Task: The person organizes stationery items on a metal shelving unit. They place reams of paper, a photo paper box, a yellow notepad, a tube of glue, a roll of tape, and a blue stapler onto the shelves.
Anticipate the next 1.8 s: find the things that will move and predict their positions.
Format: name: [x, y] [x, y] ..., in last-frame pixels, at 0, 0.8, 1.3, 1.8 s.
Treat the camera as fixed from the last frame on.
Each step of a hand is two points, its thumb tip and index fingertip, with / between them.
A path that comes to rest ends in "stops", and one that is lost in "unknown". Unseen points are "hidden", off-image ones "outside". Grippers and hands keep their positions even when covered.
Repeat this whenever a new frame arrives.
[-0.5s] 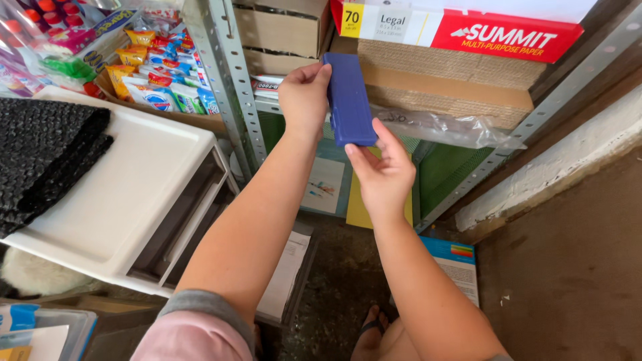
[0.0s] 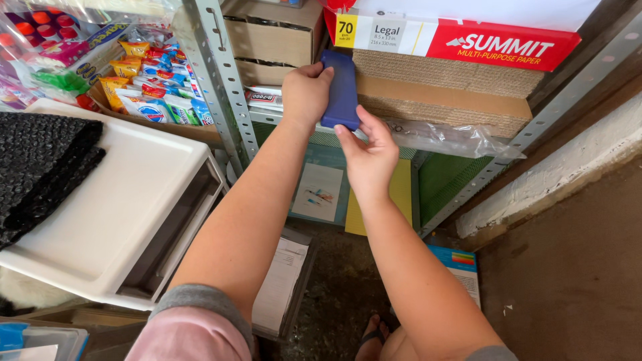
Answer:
blue rectangular stapler: [341, 89] [331, 67] stops
left hand: [333, 69]/[327, 66] [329, 89]/[320, 83] [323, 83]/[323, 78] [317, 86]/[321, 90]
right hand: [340, 134]/[359, 115] [330, 104]/[333, 88] [328, 84]/[333, 63] [337, 84]/[338, 59]

